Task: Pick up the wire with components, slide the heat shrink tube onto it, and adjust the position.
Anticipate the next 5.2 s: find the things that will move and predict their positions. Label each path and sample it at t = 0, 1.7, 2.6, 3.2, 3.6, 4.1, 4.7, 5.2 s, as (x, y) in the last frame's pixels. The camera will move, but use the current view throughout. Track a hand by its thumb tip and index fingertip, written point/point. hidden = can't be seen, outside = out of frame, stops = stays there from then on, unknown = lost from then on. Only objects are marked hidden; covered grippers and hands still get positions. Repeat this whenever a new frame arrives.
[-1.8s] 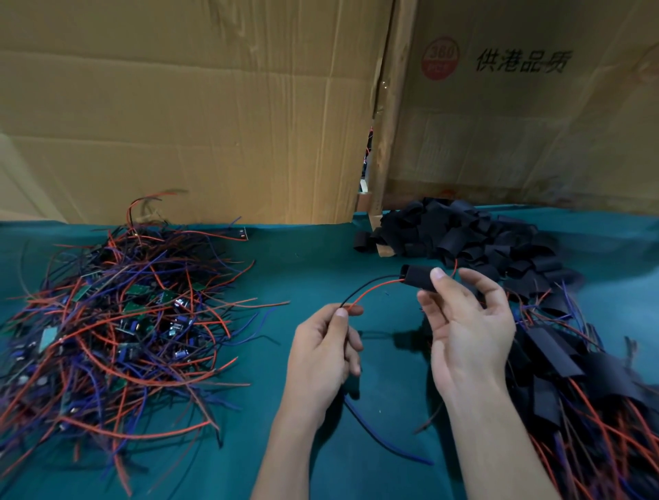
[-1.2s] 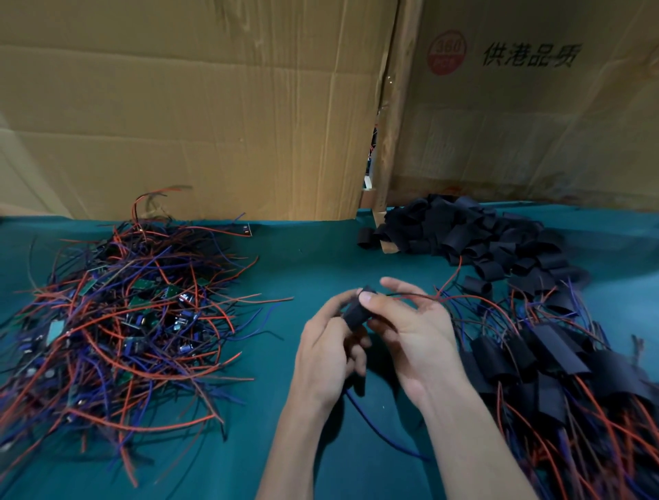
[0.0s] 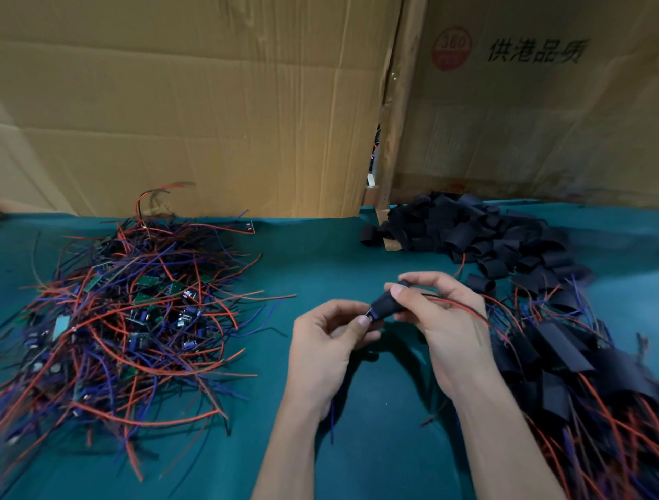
small circuit board with red, black and blue wires: hidden (227, 274) (336, 305) (349, 323) (345, 323) (344, 337) (350, 342) (340, 362)
black heat shrink tube: hidden hidden hidden (502, 255) (351, 296) (354, 319) (383, 293) (400, 282)
left hand: (367, 318)/(371, 313) (344, 319)/(354, 303) (344, 313)/(350, 291) (350, 310)/(346, 297) (353, 322)/(355, 283) (347, 299)/(354, 291) (346, 325)/(362, 298) (341, 304)/(354, 295)
right hand: (393, 288)/(399, 282) (305, 252)/(324, 272) (482, 243)/(478, 253) (503, 262)/(492, 255) (360, 294)/(359, 287) (350, 345)/(372, 327) (386, 282)/(389, 277) (414, 273)/(414, 280)

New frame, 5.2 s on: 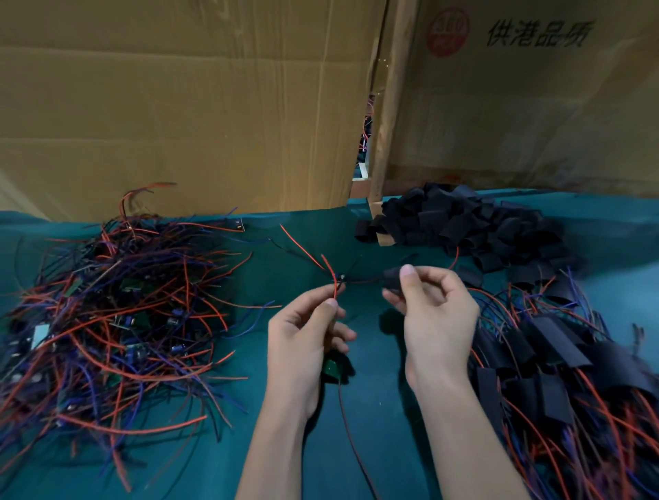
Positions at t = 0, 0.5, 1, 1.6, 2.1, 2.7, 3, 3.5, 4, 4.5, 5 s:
small circuit board with red, black and blue wires: (334, 363) (341, 363) (345, 359) (351, 353) (359, 325) (353, 314) (352, 313) (356, 307) (360, 308) (364, 311) (361, 307)
black heat shrink tube: (394, 278) (378, 273) (379, 276) (362, 297) (404, 270) (387, 282) (364, 303) (369, 297) (372, 293) (373, 295) (368, 295)
left hand: (334, 303)/(347, 294) (348, 305)/(358, 302) (348, 310)/(359, 308) (351, 309)/(347, 282) (360, 329)/(360, 303) (365, 318)/(360, 301) (369, 322)/(354, 310) (360, 318)/(356, 298) (356, 322)/(362, 301) (362, 322)/(366, 306) (358, 314)/(355, 304)
right hand: (408, 269)/(409, 276) (394, 262)/(396, 270) (393, 263)/(398, 270) (365, 282)/(376, 280) (415, 259)/(425, 263) (396, 267)/(423, 252) (361, 284)/(397, 254) (370, 278)/(395, 254) (375, 279)/(395, 258) (377, 283)/(391, 268) (373, 281)/(387, 266)

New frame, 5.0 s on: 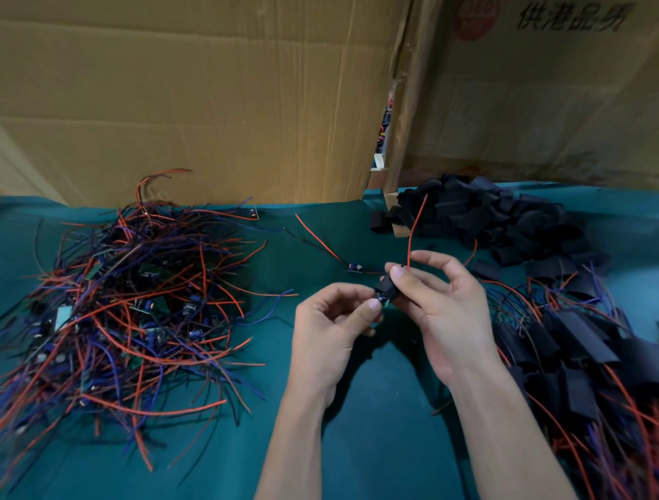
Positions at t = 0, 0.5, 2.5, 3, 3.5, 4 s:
small circuit board with red, black and blue wires: (355, 267) (355, 267) (358, 315) (358, 308) (358, 306) (358, 316)
black heat shrink tube: hidden hidden hidden (489, 257) (455, 202) (368, 290)
left hand: (378, 304)/(375, 294) (384, 307)/(376, 295) (347, 289)/(357, 293) (350, 291)/(360, 296) (351, 288)/(362, 289) (355, 294)/(369, 287)
right hand: (396, 271)/(409, 256) (398, 284)/(392, 266) (260, 246)/(259, 235) (473, 280)/(484, 259) (448, 211)/(460, 202) (360, 309)/(378, 307)

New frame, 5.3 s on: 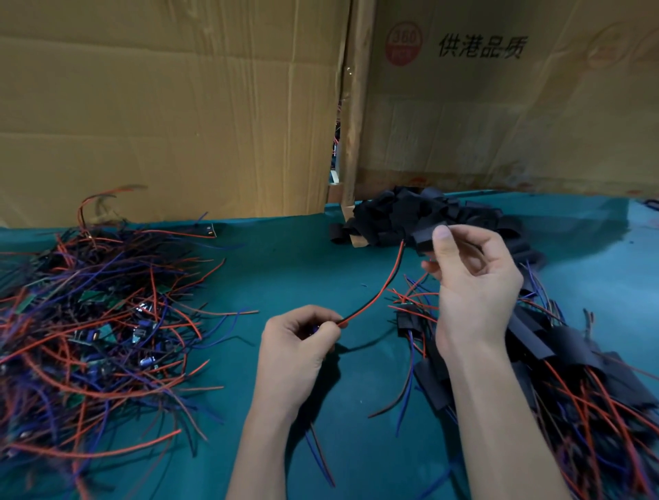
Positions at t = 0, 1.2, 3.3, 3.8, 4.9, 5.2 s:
small circuit board with red, black and blue wires: (317, 330) (335, 304) hidden hidden hidden hidden
black heat shrink tube: (425, 238) (342, 288) hidden hidden hidden hidden
small circuit board with red, black and blue wires: hidden hidden (209, 250) (311, 318) (318, 330) (314, 330)
black heat shrink tube: hidden hidden hidden hidden (481, 200) (324, 309)
left hand: (334, 331)/(344, 323) (331, 316)/(331, 312) (316, 313)/(323, 306) (314, 301)/(331, 310) (319, 310)/(329, 298) (314, 306)/(328, 294)
right hand: (439, 230)/(447, 233) (347, 278)/(351, 276) (217, 233)/(225, 227) (302, 351)/(297, 310) (470, 213)/(487, 189) (319, 324)/(322, 306)

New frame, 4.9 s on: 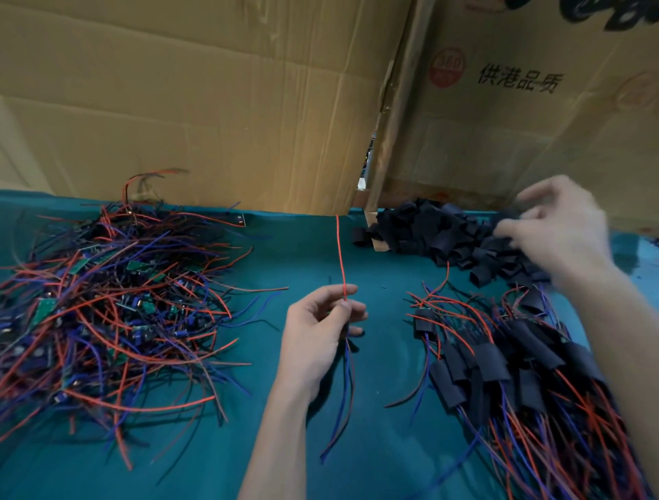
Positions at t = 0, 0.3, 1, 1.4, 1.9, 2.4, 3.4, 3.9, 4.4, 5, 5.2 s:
small circuit board with red, black and blue wires: (345, 322) (341, 321) (364, 328) (365, 320) (365, 311) (366, 314) (519, 378) stops
black heat shrink tube: (506, 220) (349, 303) (439, 250) (397, 275) (399, 281) (370, 301) (521, 381) stops
small circuit board with red, black and blue wires: hidden hidden hidden hidden hidden hidden hidden hidden (201, 265) (320, 288) (341, 291)
left hand: (344, 304)/(356, 294) (340, 299)/(354, 290) (360, 318)/(377, 315) (361, 314)/(374, 310) (355, 320)/(362, 303) (363, 327)/(354, 299) (344, 313)/(353, 309) unknown
right hand: (495, 230)/(513, 210) (345, 317)/(351, 300) (437, 249)/(450, 243) (389, 274)/(404, 257) (393, 283)/(404, 270) (367, 304)/(375, 291) (495, 259)/(515, 254) (220, 311)/(209, 303) (294, 249)/(283, 244) (360, 386)/(352, 380) (351, 325)/(358, 322)

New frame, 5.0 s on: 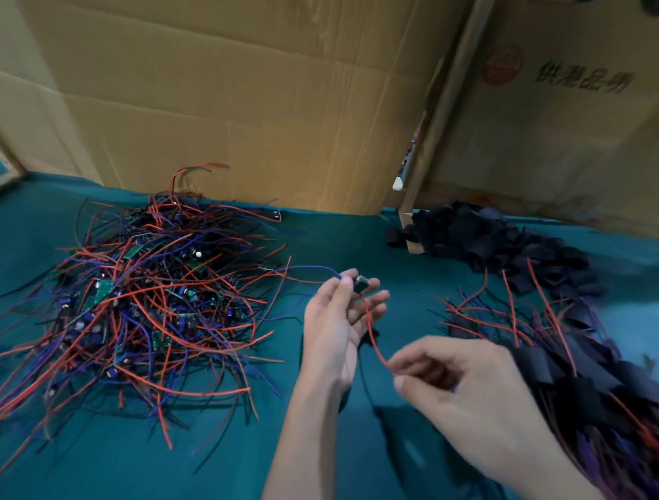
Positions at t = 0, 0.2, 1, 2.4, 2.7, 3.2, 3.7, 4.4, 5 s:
small circuit board with red, black and blue wires: (359, 285) (380, 290) (382, 298) (369, 328) (368, 334) (389, 337) (387, 335) (376, 364) (371, 386)
left hand: (349, 280)/(359, 277) (374, 288)/(376, 276) (377, 294)/(388, 291) (376, 301)/(386, 287) (374, 299)/(386, 287) (389, 313)/(407, 311) (393, 314)/(400, 304) (388, 300)/(401, 300) (392, 303)/(397, 292)
right hand: (399, 386)/(392, 380) (391, 324)/(399, 322) (383, 315)/(382, 303) (366, 360)/(364, 350) (375, 350)/(370, 338) (386, 333)/(386, 310) (384, 304)/(392, 306) (384, 305)/(383, 318) (414, 320)/(402, 282)

